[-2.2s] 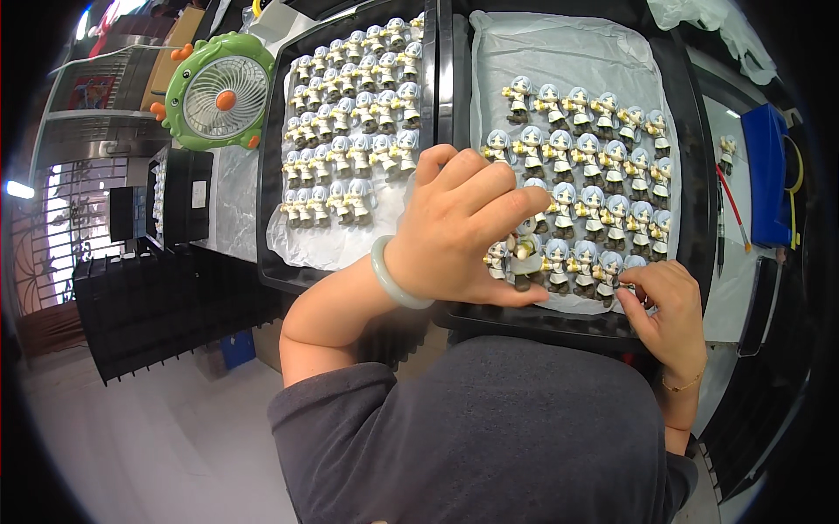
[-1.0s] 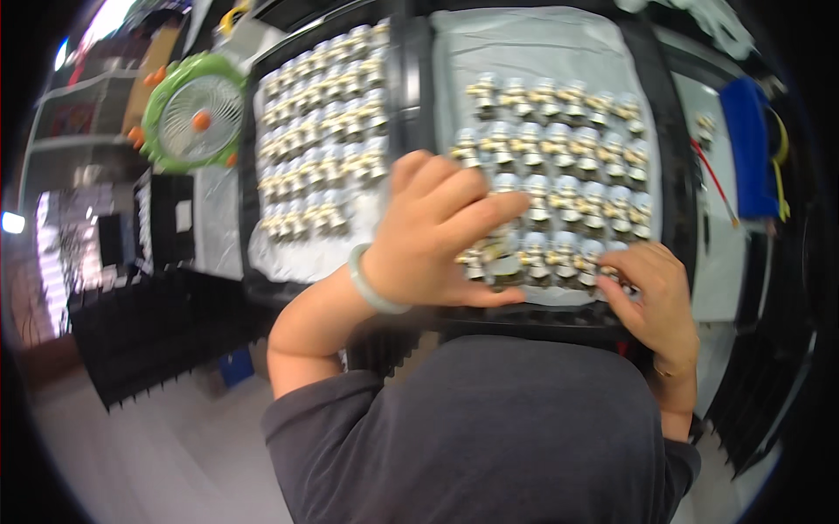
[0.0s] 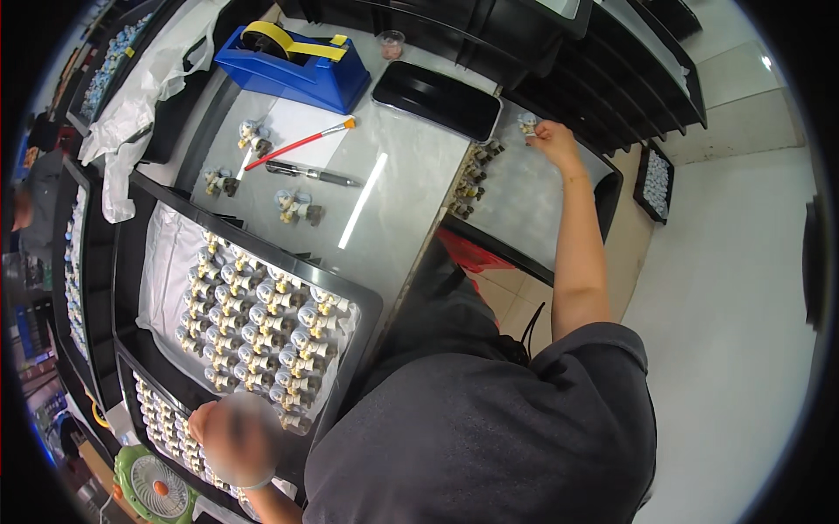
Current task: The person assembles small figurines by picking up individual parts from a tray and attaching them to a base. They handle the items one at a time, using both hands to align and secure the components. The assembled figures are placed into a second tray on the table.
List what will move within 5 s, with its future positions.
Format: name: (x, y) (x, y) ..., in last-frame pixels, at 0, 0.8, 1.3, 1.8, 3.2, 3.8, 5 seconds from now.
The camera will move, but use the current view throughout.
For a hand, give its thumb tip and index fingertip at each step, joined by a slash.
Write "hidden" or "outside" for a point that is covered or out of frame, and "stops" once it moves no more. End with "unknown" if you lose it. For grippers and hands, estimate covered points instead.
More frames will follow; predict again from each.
white-haired figurine: (189, 330) (200, 324) (171, 384) (199, 454) (215, 436) (252, 438) hidden
left hand: (245, 417)/(224, 402) (196, 323)/(185, 305) (159, 400)/(146, 370) (236, 493)/(152, 434) (237, 454)/(178, 447) (264, 456)/(234, 448) (175, 354)/(164, 339)
right hand: (529, 141)/(537, 137) (683, 471)/(666, 476) outside outside outside (343, 382)/(323, 357) (353, 367)/(308, 366)

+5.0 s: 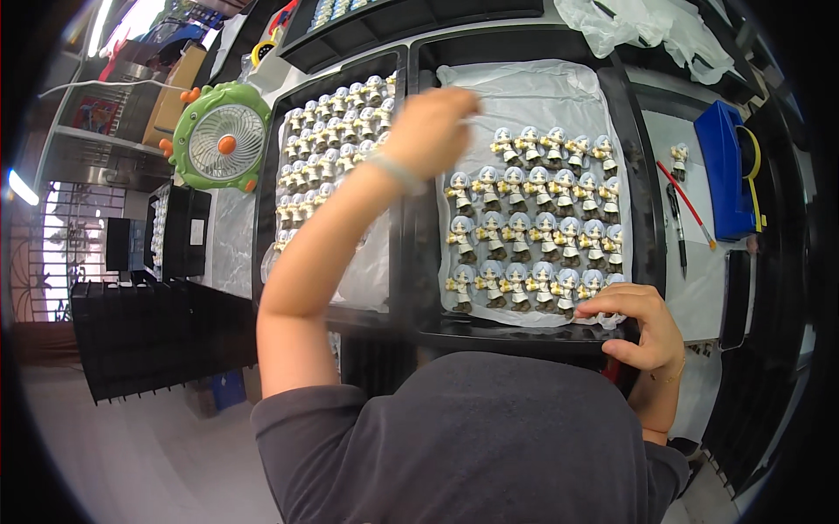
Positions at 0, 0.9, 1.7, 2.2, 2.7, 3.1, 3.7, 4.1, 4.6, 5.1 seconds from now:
white-haired figurine: (505, 145) (480, 240) (489, 255) (390, 182) (390, 240) hidden hidden hidden (378, 237) (378, 237)
white-haired figurine: (530, 144) (530, 144) (530, 144) (530, 144) (530, 144) (530, 144) (526, 145) (541, 203) (506, 255) (504, 265)
left hand: (462, 131)/(469, 112) (470, 313)/(494, 174) (475, 290)/(484, 215) (391, 233)/(378, 145) (383, 264)/(390, 218) (524, 146)/(518, 121) (525, 138)/(512, 121) (488, 203)/(536, 160) (494, 283)/(514, 215) (492, 300)/(502, 227)

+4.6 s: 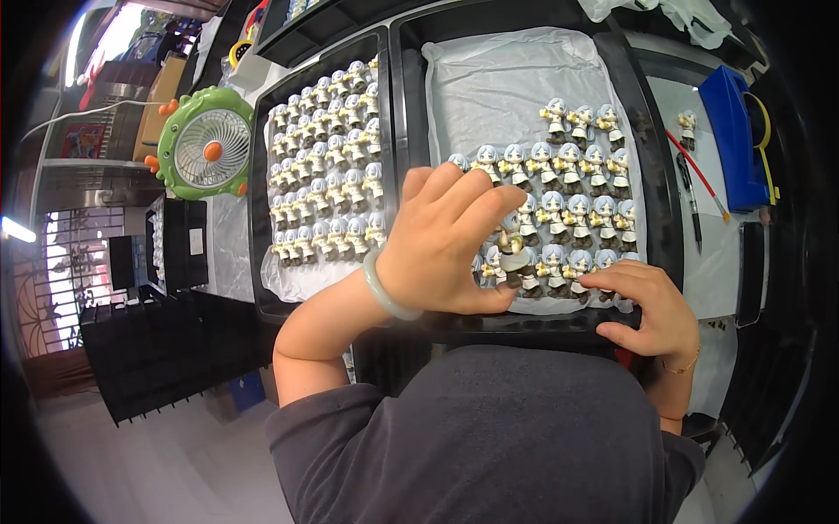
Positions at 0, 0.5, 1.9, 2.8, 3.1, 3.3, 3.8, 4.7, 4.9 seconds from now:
white-haired figurine: (513, 249) (512, 260) (272, 274) (283, 285) stops
white-haired figurine: (554, 119) (554, 119) (554, 119) (554, 119) (535, 102) (508, 107) (477, 239) (491, 254) (493, 259)
left hand: (501, 275)/(518, 201) (500, 295)/(505, 215) (277, 289)/(271, 252) (531, 112)/(533, 88) (536, 99)/(535, 82) (497, 102)/(509, 73) (464, 312)/(479, 167) (487, 289)/(492, 208) (488, 287)/(505, 211)
right hand: (603, 335)/(588, 282) (605, 336)/(590, 281) (610, 352)/(594, 294) (597, 328)/(585, 281) (593, 321)/(584, 275) (591, 324)/(582, 279) (600, 325)/(591, 276) stops

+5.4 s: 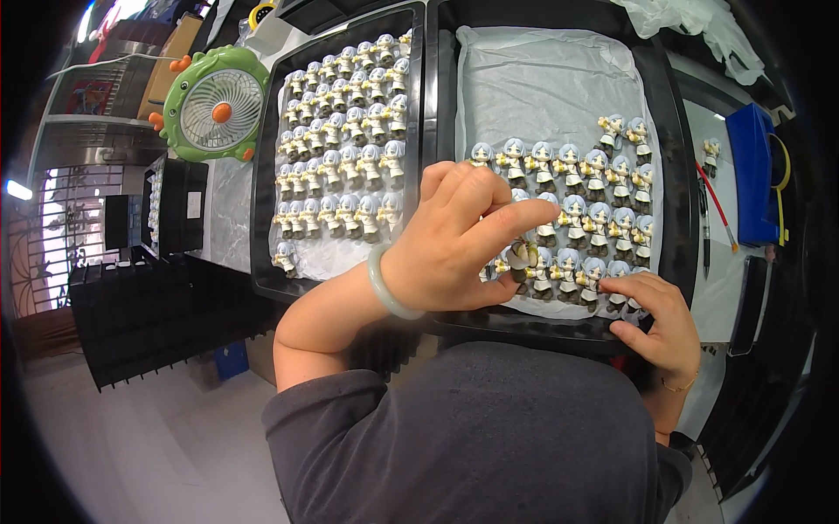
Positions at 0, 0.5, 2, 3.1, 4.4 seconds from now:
white-haired figurine: (520, 254) (273, 200) (304, 259) stops
white-haired figurine: (611, 131) (611, 131) (528, 208) (527, 257) (314, 261)
left hand: (502, 269)/(553, 214) (292, 234)/(267, 172) (503, 266)/(547, 136) (519, 295)/(531, 204) (313, 284)/(316, 242)

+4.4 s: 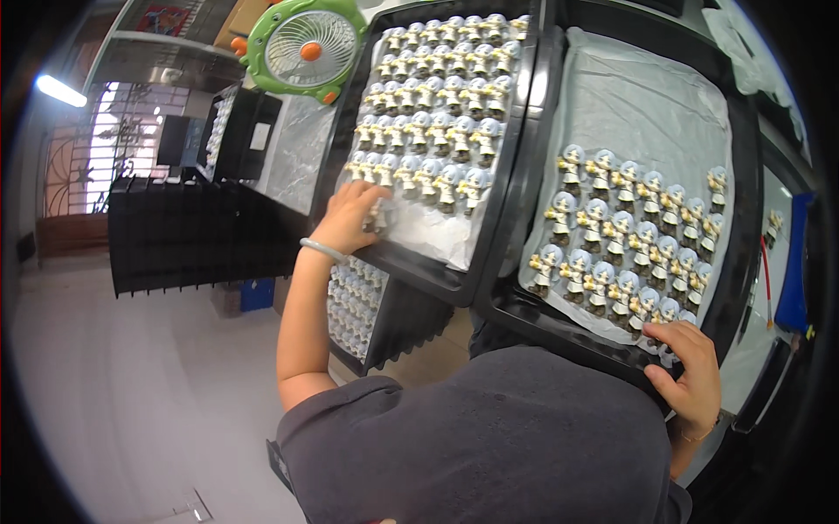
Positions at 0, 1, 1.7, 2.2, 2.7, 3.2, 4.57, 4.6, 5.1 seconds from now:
white-haired figurine: (717, 186) (679, 169) (629, 263) (613, 252) (614, 259) (420, 163) hidden hidden hidden
white-haired figurine: (599, 169) (599, 169) (599, 169) (599, 169) (599, 169) (599, 169) (599, 169) (599, 169) (587, 147)
left hand: (372, 239)/(386, 197) (669, 138)/(686, 132) (573, 316)/(651, 208) (586, 268)/(640, 203) (593, 299)/(631, 211) (416, 191)/(412, 118) (451, 205)/(469, 168) (488, 196)/(508, 162) (578, 161)/(583, 143)

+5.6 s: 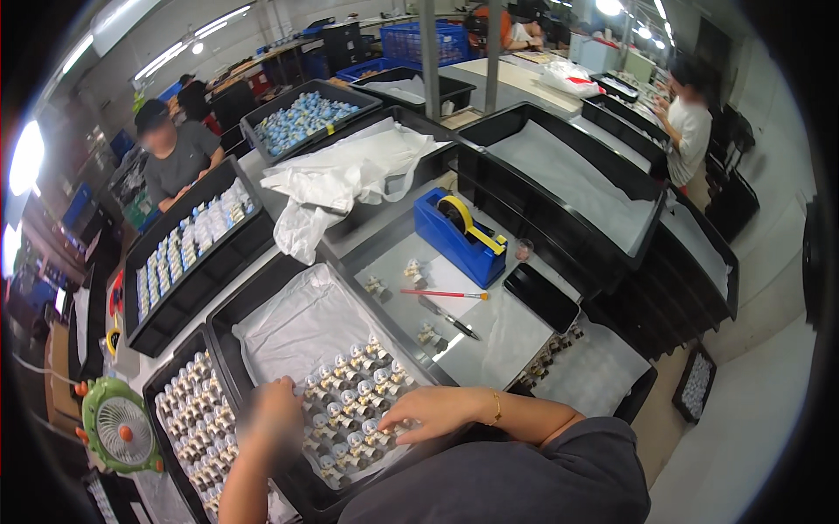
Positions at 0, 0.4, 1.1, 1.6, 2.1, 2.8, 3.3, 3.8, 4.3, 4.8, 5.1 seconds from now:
white-haired figurine: (272, 393) (265, 389) (264, 405) (265, 424) (253, 443) (267, 442) (212, 442) (264, 513) hidden hidden hidden
white-haired figurine: (282, 412) (282, 412) (282, 412) (282, 412) (282, 412) (282, 412) (282, 412) (282, 412) (292, 407) (263, 387) (270, 420)
left hand: (297, 398)/(288, 388) (258, 399)/(257, 378) (242, 410)/(239, 377) (285, 449)/(238, 395) (308, 452)/(257, 413) (319, 446)/(272, 416) (263, 455)/(223, 417) outside/(262, 494) (291, 419)/(280, 408) (263, 388)/(262, 370) (275, 430)/(268, 392)
right hand: (399, 444)/(383, 430) (387, 445)/(371, 430) (374, 448)/(357, 432) (397, 443)/(376, 425) (417, 433)/(394, 417) (422, 430)/(398, 416) (424, 430)/(400, 414) (424, 435)/(400, 418) (414, 433)/(394, 417) (405, 440)/(387, 424) (409, 442)/(387, 427)

